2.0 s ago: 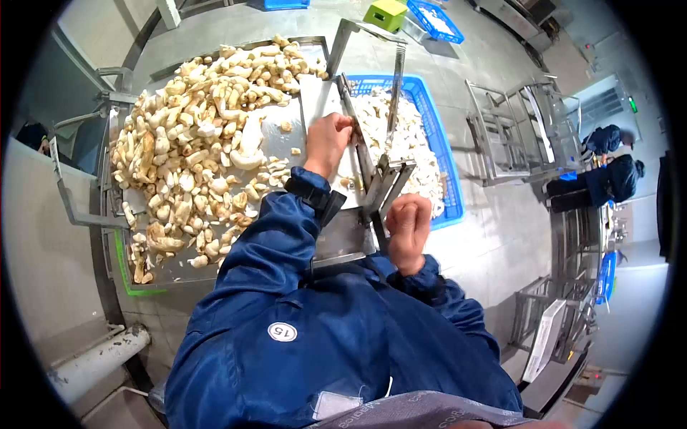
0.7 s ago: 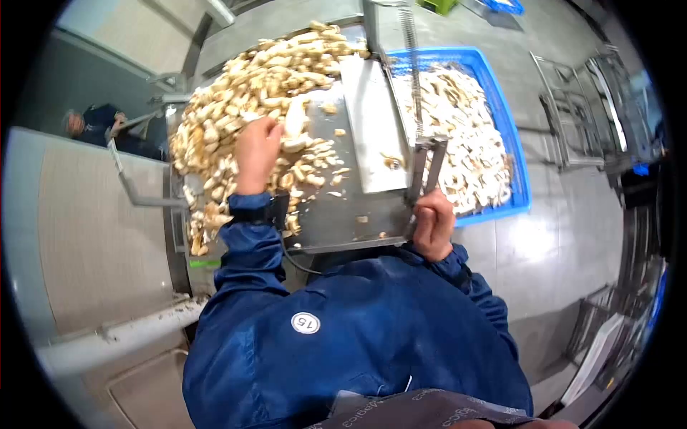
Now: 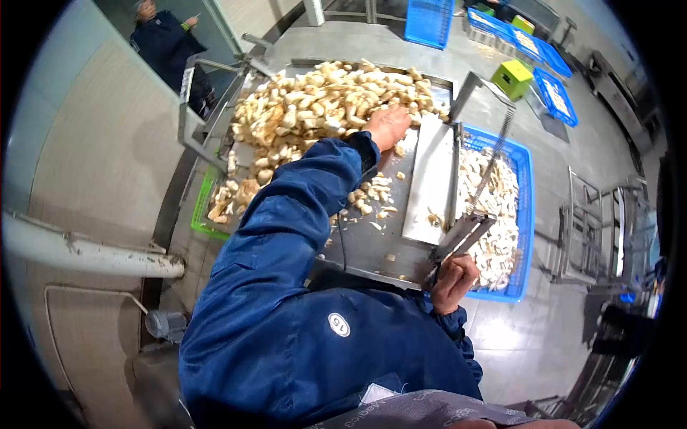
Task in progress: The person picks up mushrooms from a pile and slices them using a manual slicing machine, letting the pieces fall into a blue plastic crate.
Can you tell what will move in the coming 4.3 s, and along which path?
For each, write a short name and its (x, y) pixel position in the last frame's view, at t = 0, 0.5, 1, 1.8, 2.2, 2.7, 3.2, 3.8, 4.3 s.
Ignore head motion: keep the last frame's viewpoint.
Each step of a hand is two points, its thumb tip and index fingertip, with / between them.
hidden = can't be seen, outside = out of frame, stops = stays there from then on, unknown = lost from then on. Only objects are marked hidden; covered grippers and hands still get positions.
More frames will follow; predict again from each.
metal slicer blade lever: (451, 220) (456, 218) (458, 216) (466, 211) (461, 209) (457, 214) (454, 217) (467, 216) (463, 211)
small pale mushroom: hidden (413, 105) (417, 121) (454, 176) (455, 175) (455, 175) hidden hidden hidden
left hand: (399, 126)/(403, 122) (412, 102)/(413, 97) (424, 125)/(421, 117) (456, 176)/(454, 171) (454, 178)/(453, 171) (455, 176)/(453, 169) (456, 177)/(453, 176) (460, 141)/(462, 131) (417, 120)/(418, 115)
right hand: (456, 265)/(454, 261) (456, 264)/(452, 262) (453, 266)/(453, 261) (496, 223)/(491, 216) (492, 229)/(488, 226) (482, 242)/(479, 237) (459, 263)/(459, 259) (451, 262)/(455, 259) (449, 265)/(451, 261)

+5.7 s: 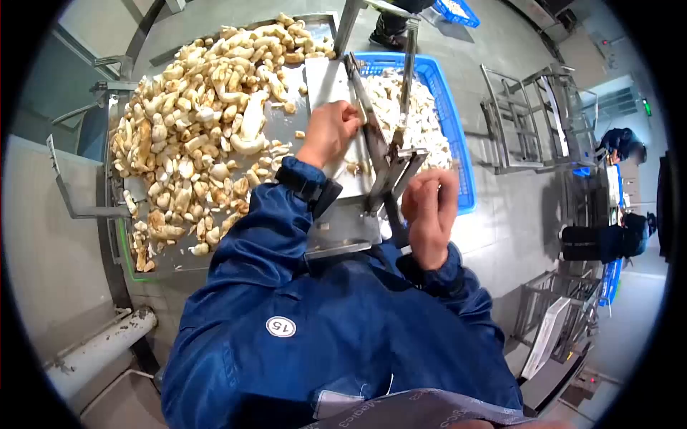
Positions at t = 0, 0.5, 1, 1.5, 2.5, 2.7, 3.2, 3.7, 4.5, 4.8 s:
left hand: (360, 121)/(354, 116) (361, 121)/(356, 113) (363, 119)/(355, 113) (360, 117)/(358, 113) (267, 73)/(266, 68) (288, 81)/(267, 75) (292, 78)/(282, 77) (353, 104)/(343, 100) (352, 108)/(347, 106) (356, 108)/(350, 105)
right hand: (426, 184)/(419, 179) (419, 190)/(414, 186) (396, 215)/(395, 209) (415, 189)/(411, 183) (388, 214)/(396, 210) (389, 214)/(394, 210) (390, 214)/(394, 210) (390, 214)/(394, 209) (437, 170)/(428, 163) (424, 190)/(416, 186)

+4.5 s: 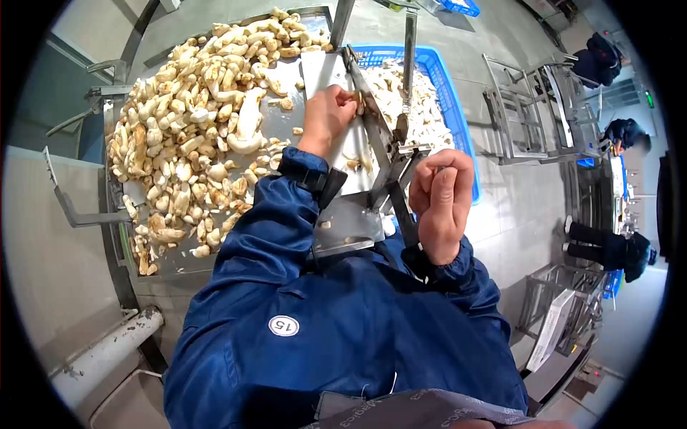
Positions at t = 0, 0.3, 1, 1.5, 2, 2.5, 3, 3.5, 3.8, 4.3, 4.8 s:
metal slicer blade lever: (386, 148) (380, 155) (375, 153) (400, 156) (386, 148) (382, 150) (377, 158) (370, 158) (365, 157) (377, 155) (394, 153)
small pale mushroom: hidden hidden hidden hidden hidden (298, 47) (353, 103) (357, 107) (357, 104) (359, 107) hidden
left hand: (351, 102)/(346, 100) (355, 102)/(349, 99) (353, 100)/(355, 103) (365, 103)/(353, 94) (398, 80)/(391, 68) (298, 51)/(291, 47) (353, 99)/(345, 99) (353, 100)/(346, 100) (353, 97)/(348, 98) (357, 102)/(350, 100) (339, 74)/(329, 78)
right hand: (440, 169)/(431, 162) (427, 189)/(418, 185) (404, 213)/(400, 207) (397, 216)/(401, 211) (393, 215)/(394, 212) (398, 217)/(394, 211) (402, 212)/(397, 206) (426, 189)/(419, 186) (415, 207)/(409, 199) (439, 174)/(426, 171) (398, 215)/(396, 210)

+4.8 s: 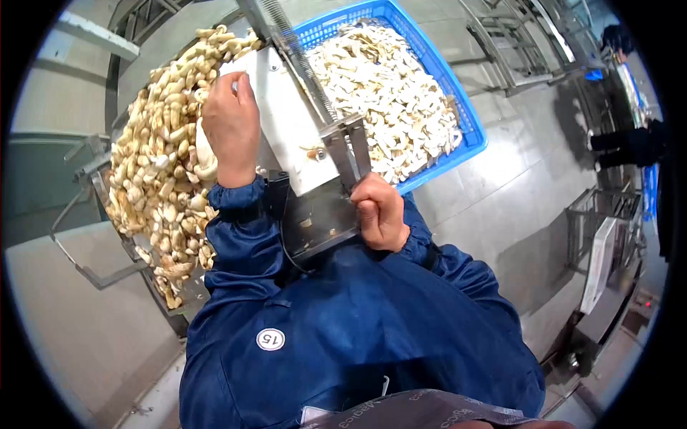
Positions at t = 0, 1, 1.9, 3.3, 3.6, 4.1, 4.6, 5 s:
metal slicer blade lever: (331, 134) (329, 132) (323, 135) (302, 151) (289, 157) (333, 135) stops
small pale mushroom: hidden hidden (222, 57) (301, 96) (303, 92) hidden hidden hidden
left hand: (247, 76)/(244, 83) (225, 57)/(227, 49) (221, 66)/(216, 56) (297, 89)/(299, 96) (297, 91)/(299, 93) (294, 81)/(302, 86) (230, 53)/(244, 37) (256, 46)/(245, 44)
right hand: (356, 203)/(355, 197) (351, 205)/(353, 198) (356, 201)/(357, 194) (364, 187)/(356, 181) (350, 154)/(339, 149) (354, 202)/(355, 195) (349, 207)/(350, 201) (353, 205)/(353, 202)

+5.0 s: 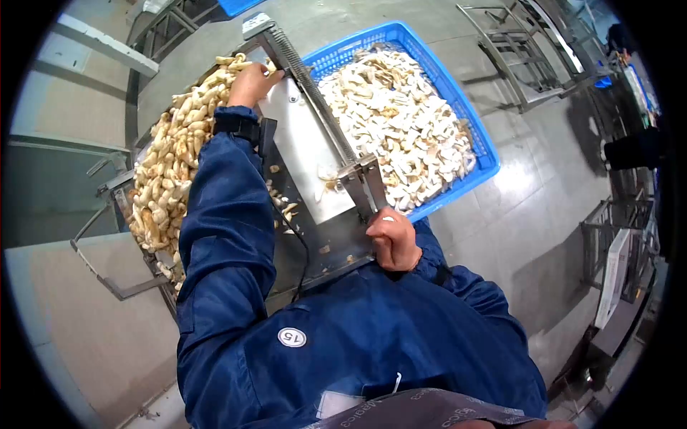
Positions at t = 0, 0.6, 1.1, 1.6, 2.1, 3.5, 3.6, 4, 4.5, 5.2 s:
metal slicer blade lever: (350, 166) (347, 168) (335, 183) (321, 183) (297, 193) (349, 168) (347, 166) (336, 176) (342, 175) (342, 178)
small pale mushroom: (270, 69) (294, 126) (321, 135) (317, 125) (316, 119) hidden hidden hidden hidden hidden
large thick pale mushroom: hidden hidden hidden hidden hidden hidden hidden hidden (234, 115) (309, 125)
left hand: (275, 76)/(264, 73) (298, 127)/(289, 116) (316, 138)/(310, 126) (316, 129)/(310, 121) (316, 127)/(313, 123) (260, 128)/(253, 117) (213, 151)/(207, 148) (235, 169)/(217, 172) (237, 128)/(235, 120) (309, 125)/(303, 123)
right hand: (368, 236)/(368, 232) (369, 230)/(368, 228) (373, 226)/(371, 219) (373, 222)/(370, 219) (363, 192)/(356, 190) (367, 233)/(366, 229) (367, 233)/(368, 228) (375, 232)/(374, 224) stops

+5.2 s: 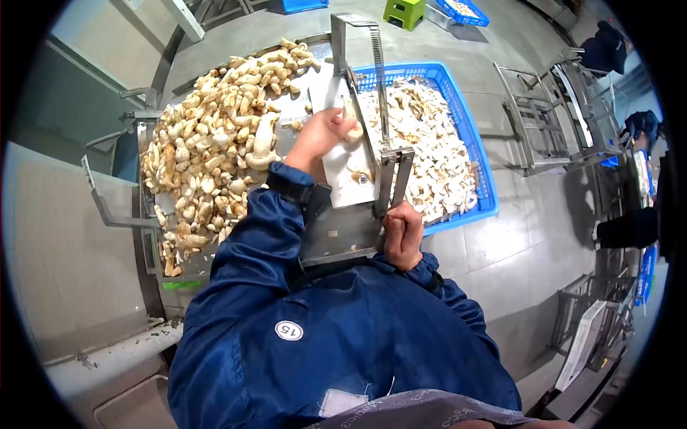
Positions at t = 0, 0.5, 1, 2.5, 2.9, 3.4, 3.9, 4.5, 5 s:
metal slicer blade lever: (376, 166) (377, 160) (369, 154) (371, 166) (369, 160) (367, 158) (367, 151) (370, 153) (375, 165)
large thick pale mushroom: (352, 121) (355, 121) (345, 116) (356, 125) (356, 122) (362, 130) (362, 126) (362, 127) (361, 135)
left hand: (354, 120)/(346, 119) (357, 131)/(351, 116) (345, 131)/(337, 114) (361, 138)/(356, 125) (360, 130)/(357, 113) (362, 140)/(362, 119) (364, 141)/(363, 112) (365, 138)/(359, 112) (361, 136)/(355, 130)
right hand: (390, 218)/(391, 212) (410, 165)/(399, 160) (407, 172)/(397, 168) (397, 220)/(393, 216) (394, 219)/(391, 214) (404, 187)/(400, 181) (411, 152)/(401, 149) (411, 162)/(402, 160) (399, 213)/(392, 211)

